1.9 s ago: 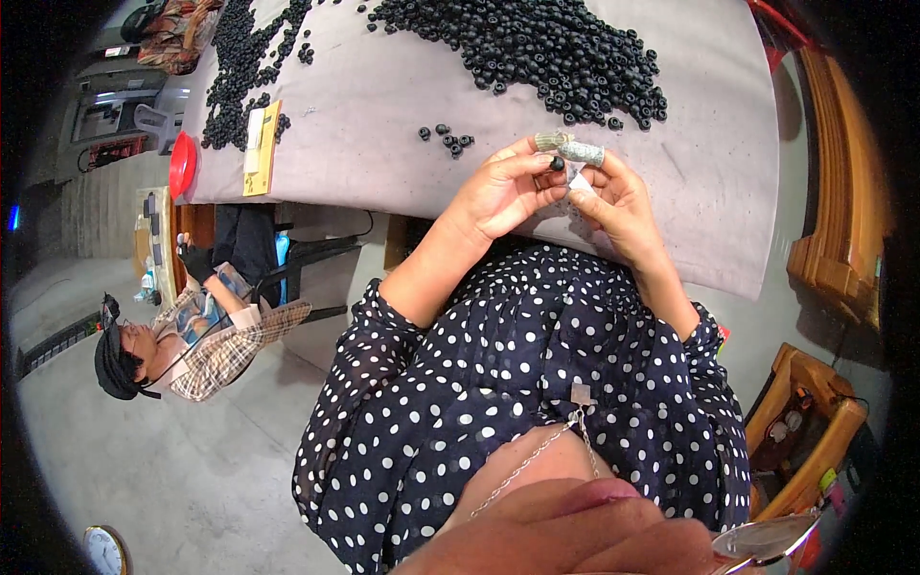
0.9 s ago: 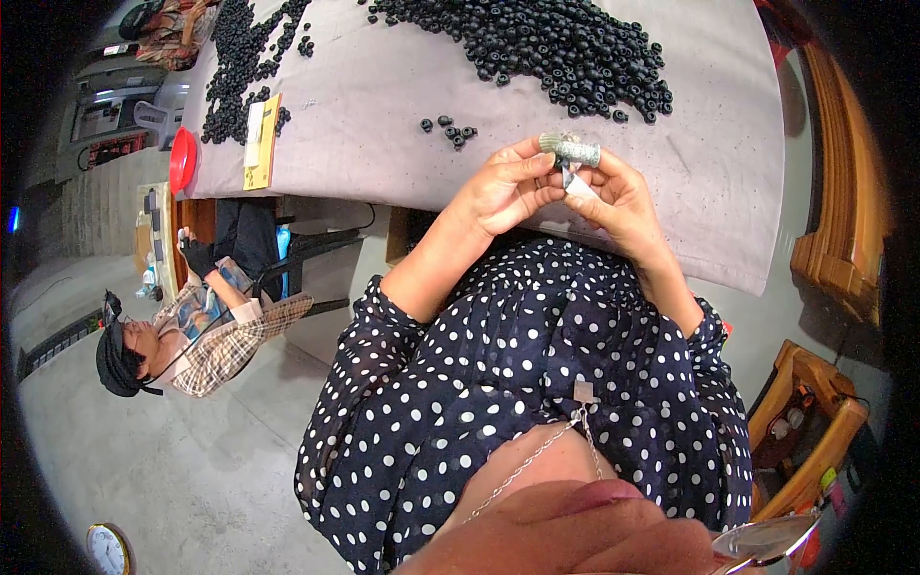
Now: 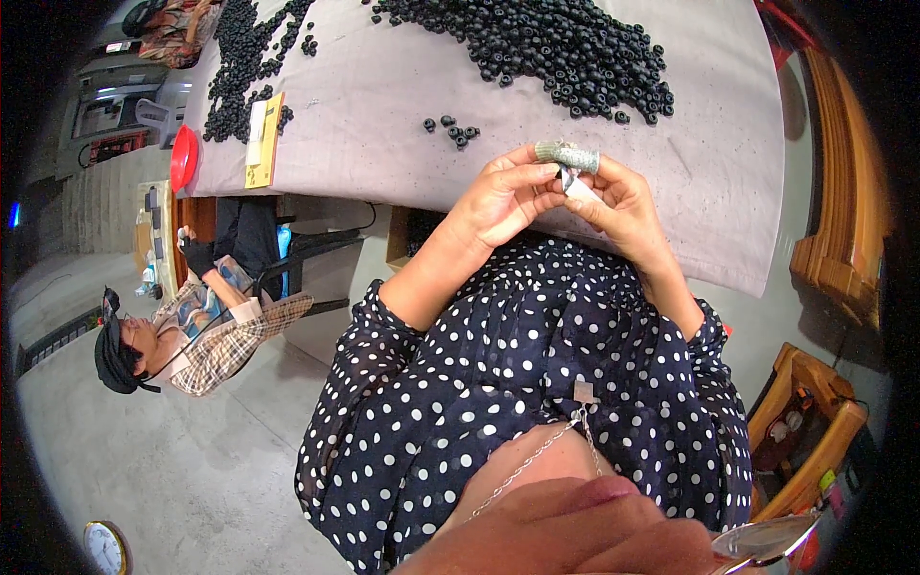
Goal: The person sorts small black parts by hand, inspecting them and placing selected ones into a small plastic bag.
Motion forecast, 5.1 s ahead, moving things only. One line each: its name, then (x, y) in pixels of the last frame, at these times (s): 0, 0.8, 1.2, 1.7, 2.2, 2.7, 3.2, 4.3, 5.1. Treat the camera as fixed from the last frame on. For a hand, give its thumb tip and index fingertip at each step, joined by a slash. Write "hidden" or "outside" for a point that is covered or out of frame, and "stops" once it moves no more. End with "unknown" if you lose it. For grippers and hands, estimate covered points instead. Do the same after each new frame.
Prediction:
small black ring part: (561, 172) (558, 179) (558, 182) (558, 181) (558, 184) (413, 132) hidden (443, 137) (443, 137)
left hand: (547, 166)/(562, 152) (545, 171)/(558, 157) (547, 179)/(561, 157) (547, 176)/(564, 150) (547, 179)/(562, 155) (424, 132)/(419, 121) (505, 80)/(501, 72) (546, 162)/(559, 143) (548, 172)/(571, 151)

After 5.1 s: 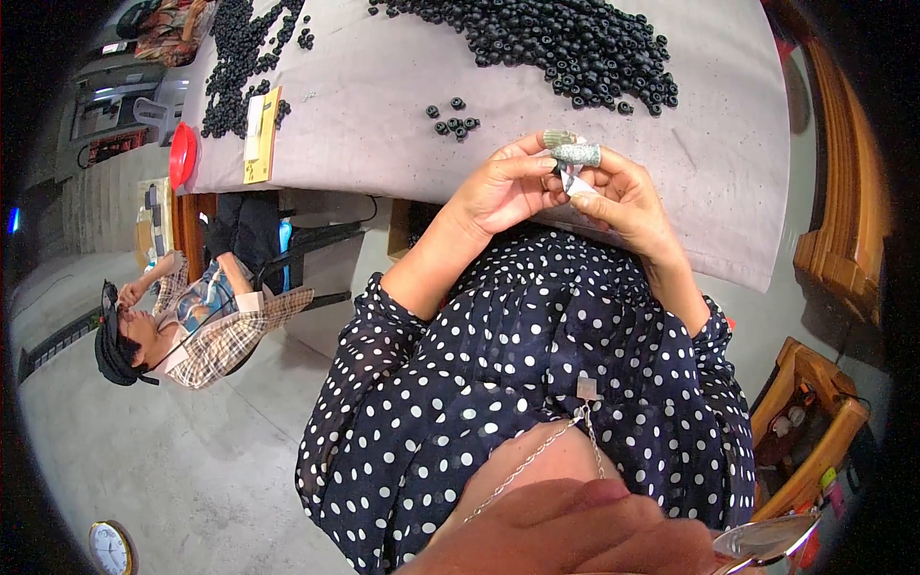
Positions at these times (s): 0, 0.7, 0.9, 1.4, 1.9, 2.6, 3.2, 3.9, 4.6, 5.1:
small blade with white-wrapped handle: (576, 184) (581, 184) (583, 184) (576, 193) (580, 182) (576, 176) (581, 170) (572, 174) (539, 192) (536, 228)
small black ring part: (558, 170) (564, 181) (566, 177) (558, 177) (562, 178) (436, 118) stops
small black ring part: hidden hidden hidden hidden hidden hidden hidden (559, 159) (531, 171) (519, 212)
left hand: (547, 162)/(571, 140) (555, 177)/(579, 150) (556, 171)/(579, 148) (549, 170)/(573, 145) (551, 170)/(575, 146) (433, 117)/(429, 109) (494, 82)/(487, 69) (554, 150)/(563, 149) (523, 167)/(530, 166) (507, 208)/(511, 204)
right hand: (579, 194)/(565, 160) (581, 191)/(565, 164) (583, 191)/(567, 162) (578, 204)/(566, 178) (582, 190)/(561, 154) (575, 182)/(562, 162) (580, 177)/(568, 160) (573, 182)/(567, 169) (540, 199)/(535, 177) (535, 237)/(528, 209)

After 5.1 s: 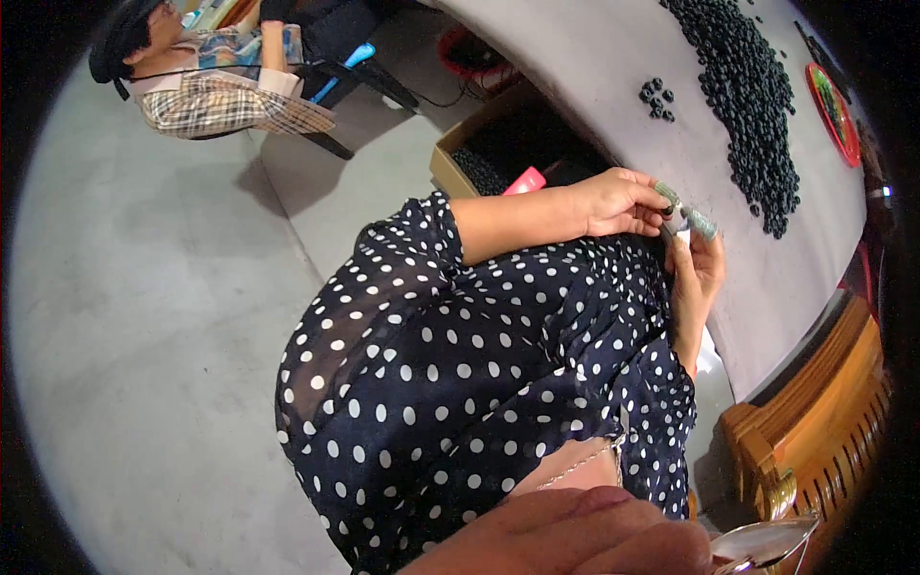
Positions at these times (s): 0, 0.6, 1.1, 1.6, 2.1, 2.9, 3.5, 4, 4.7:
small blade with white-wrapped handle: (681, 233) (656, 223) (695, 249) (705, 262) stops
small black ring part: (668, 210) (653, 214) (691, 210) (701, 237) (694, 237) (698, 240) (692, 239) (693, 246) (691, 238)
left hand: (663, 199)/(666, 199) (651, 206)/(655, 205) (687, 196)/(698, 195) (701, 223)/(710, 220) (695, 225)/(704, 225) (699, 229)/(706, 226) (697, 231)/(708, 222) (696, 240)/(708, 221) (695, 230)/(706, 221)
right hand: (677, 238)/(686, 215) (656, 228)/(661, 218) (695, 256)/(701, 227) (700, 270)/(710, 238) (696, 267)/(702, 236) (702, 266)/(706, 239) (697, 263)/(700, 240) stops

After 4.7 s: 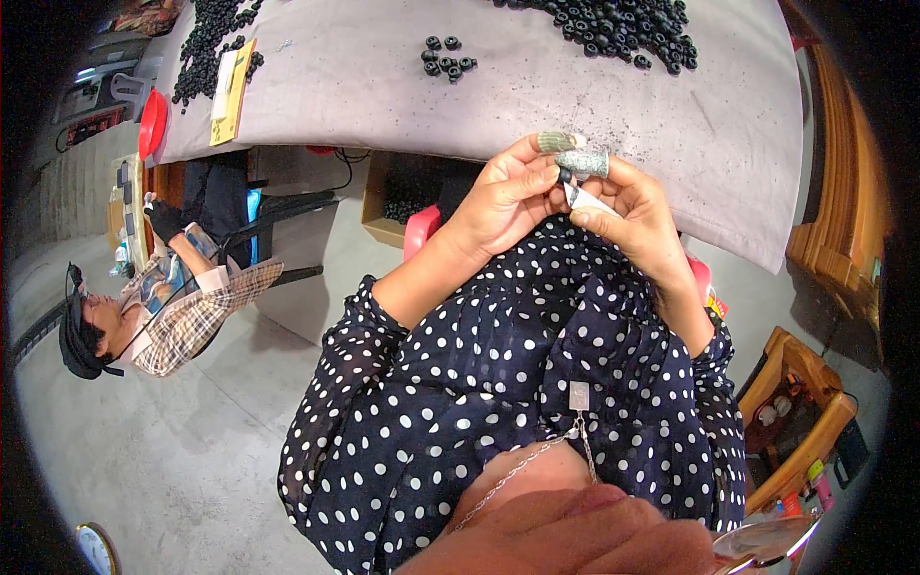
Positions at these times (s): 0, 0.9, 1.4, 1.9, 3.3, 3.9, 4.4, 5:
small blade with white-wrapped handle: (579, 197) (682, 142) (674, 136) (683, 140) (676, 140) (629, 168) (610, 177) (605, 178)
small black ring part: (563, 174) (474, 96) (419, 74) stops
small black ring part: hidden hidden hidden hidden (596, 104) (597, 143) (592, 146) (589, 155)
left hand: (555, 167)/(567, 139) (469, 102)/(471, 87) (555, 115)/(557, 75) (586, 251)/(619, 187) (592, 111)/(601, 92) (583, 136)/(599, 126) (582, 135)/(598, 125) (579, 147)/(602, 131)
right hand: (579, 215)/(565, 171) (664, 149)/(661, 126) (672, 141)/(668, 121) (683, 144)/(679, 126) (673, 145)/(670, 127) (628, 173)/(622, 141) (609, 191)/(601, 146) (607, 192)/(598, 149)

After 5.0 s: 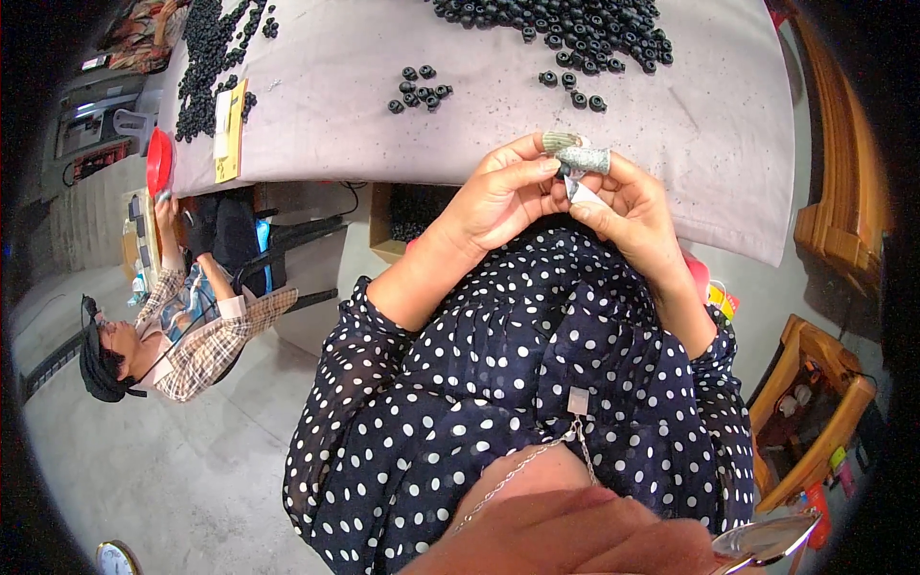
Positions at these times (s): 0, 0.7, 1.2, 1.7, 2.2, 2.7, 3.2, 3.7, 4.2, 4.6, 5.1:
small blade with white-wrapped handle: (579, 191) (581, 197) (586, 191) (581, 199) (585, 202) (586, 199) (586, 200) (589, 196) (605, 177) (600, 174) (597, 170)
small black ring part: (563, 170) (564, 178) (567, 180) (565, 180) (566, 181) (567, 182) (567, 177) (570, 200) (417, 118) stops
small black ring part: (548, 79) (548, 79) (548, 79) (548, 79) (548, 79) (548, 79) (548, 79) (548, 79) (552, 86) (555, 91) (558, 148)
left hand: (552, 163)/(575, 143) (555, 168)/(573, 150) (556, 167)/(578, 153) (555, 168)/(573, 148) (556, 170)/(577, 150) (557, 172)/(577, 151) (557, 163)/(579, 146) (556, 190)/(571, 164) (538, 92)/(537, 75) (557, 98)/(552, 83) (548, 141)/(564, 129)
right hand: (581, 205)/(570, 162) (579, 209)/(566, 171) (582, 206)/(568, 173) (579, 215)/(567, 175) (583, 218)/(571, 177) (584, 210)/(572, 176) (580, 214)/(567, 171) (584, 203)/(575, 175) (597, 184)/(590, 159) (594, 182)/(587, 158) (590, 185)/(586, 147)

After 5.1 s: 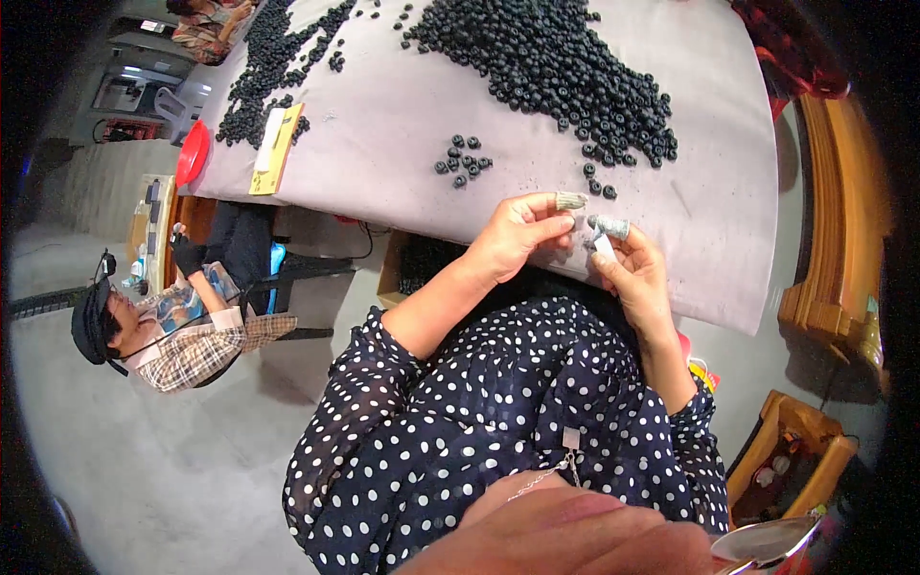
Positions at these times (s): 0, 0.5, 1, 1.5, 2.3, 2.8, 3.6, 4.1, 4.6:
small blade with white-wrapped handle: (602, 246) (593, 223) (593, 240) (586, 246) (585, 247) stops
small black ring part: (574, 224) (580, 213) (569, 211) (576, 223) (571, 233) (567, 235) (563, 235) (562, 237) (565, 245)
left hand: (566, 218)/(580, 210) (568, 215)/(579, 220) (556, 203)/(567, 205) (564, 215)/(573, 213) (561, 228)/(567, 219) (556, 227)/(564, 221) (551, 227)/(564, 225) stops
right hand: (596, 257)/(596, 226) (595, 237)/(597, 207) (593, 250)/(589, 213) (588, 254)/(580, 224) (583, 259)/(574, 232) (577, 263)/(570, 237) (576, 265)/(568, 234) (574, 268)/(566, 241) (575, 265)/(565, 245)

